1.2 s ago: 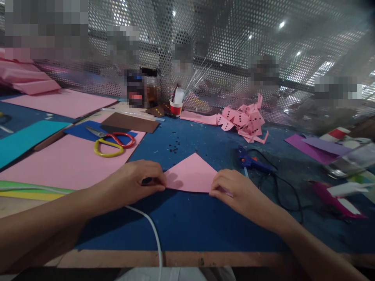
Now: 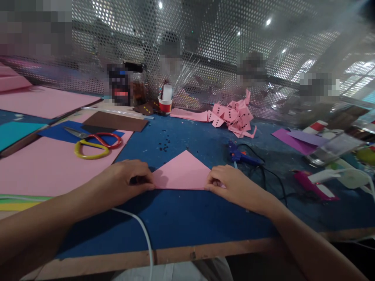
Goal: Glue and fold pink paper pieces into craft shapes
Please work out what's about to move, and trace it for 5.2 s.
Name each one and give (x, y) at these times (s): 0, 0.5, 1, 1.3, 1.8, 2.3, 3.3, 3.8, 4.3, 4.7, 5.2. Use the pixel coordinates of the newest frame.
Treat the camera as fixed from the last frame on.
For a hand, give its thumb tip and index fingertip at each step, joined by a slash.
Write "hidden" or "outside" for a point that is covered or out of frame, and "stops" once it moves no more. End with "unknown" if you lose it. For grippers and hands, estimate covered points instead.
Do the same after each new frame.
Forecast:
left hand: (154, 183)/(151, 185) (151, 186)/(148, 189) (150, 185)/(147, 188) (150, 186)/(147, 188) (151, 186)/(147, 187) (151, 187)/(148, 188) (151, 187)/(148, 189) (165, 187)/(158, 191) (167, 186)/(159, 189) (163, 182)/(158, 188) (165, 185)/(159, 186)
right hand: (208, 185)/(211, 189) (207, 185)/(212, 190) (207, 186)/(212, 190) (208, 186)/(212, 190) (207, 186)/(212, 190) (207, 186)/(212, 189) (206, 186)/(212, 189) (205, 187)/(212, 189) (214, 187)/(217, 187) stops

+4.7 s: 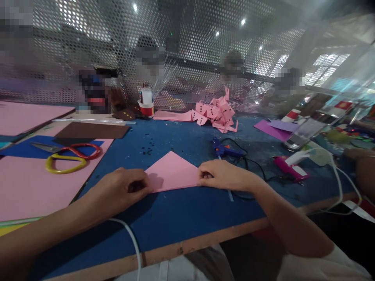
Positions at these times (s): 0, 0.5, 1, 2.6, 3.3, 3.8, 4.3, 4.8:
left hand: (148, 186)/(144, 192) (150, 188)/(144, 190) (151, 188)/(164, 187) (143, 190)/(172, 189) (139, 188)/(171, 189) stops
right hand: (199, 183)/(203, 182) (200, 183)/(205, 183) (200, 184)/(205, 183) (208, 182)/(208, 183) (209, 181)/(212, 182) (211, 181)/(213, 182) (211, 182)/(215, 181) (215, 180)/(215, 181)

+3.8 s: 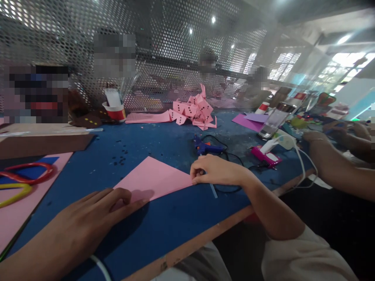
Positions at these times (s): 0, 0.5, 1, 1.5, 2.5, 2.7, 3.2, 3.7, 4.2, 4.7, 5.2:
pink paper triangle: (154, 179) (154, 179) (154, 180) (146, 181) (146, 180) (146, 179) (146, 180) (146, 179) (146, 181) (148, 181) (149, 181)
right hand: (193, 183)/(196, 183) (194, 184)/(198, 181) (197, 180)/(198, 181) (171, 190)/(171, 191) (153, 197)/(158, 195) (152, 198)/(158, 195) (155, 197)/(158, 196) (159, 196)/(159, 196) (167, 192)/(163, 194) (175, 189)/(173, 192) (181, 186)/(177, 189)

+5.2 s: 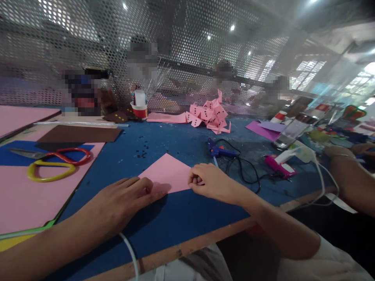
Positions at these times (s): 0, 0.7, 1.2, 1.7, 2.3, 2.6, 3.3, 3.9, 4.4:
pink paper triangle: (168, 175) (169, 175) (170, 176) (169, 175) (161, 175) (159, 177) (155, 179) stops
right hand: (195, 184)/(192, 186) (204, 181)/(203, 184) (211, 180)/(209, 183) (216, 179)/(209, 182) (168, 190)/(165, 190) stops

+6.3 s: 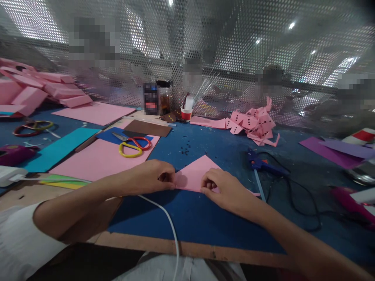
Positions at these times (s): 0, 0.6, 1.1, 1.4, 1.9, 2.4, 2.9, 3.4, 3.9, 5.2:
pink paper triangle: (196, 175) (197, 174) (198, 173) (197, 173) (197, 167) stops
right hand: (206, 189)/(204, 190) (202, 188)/(203, 190) (202, 189)/(204, 190) (196, 188)/(202, 189) (186, 186)/(194, 187) (188, 185)/(192, 187) (181, 186)/(189, 187) (191, 186)/(192, 187) (200, 190)/(194, 188) (202, 189)/(193, 188)

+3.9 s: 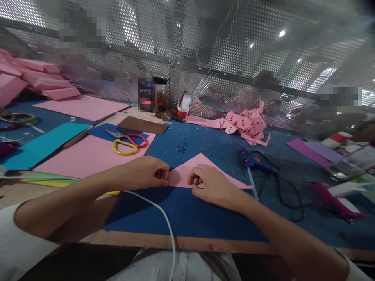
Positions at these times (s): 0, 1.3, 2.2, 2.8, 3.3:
left hand: (166, 182)/(162, 183) (171, 182)/(171, 181) (162, 182)/(167, 182) (157, 183)/(159, 181) (157, 182)/(159, 181)

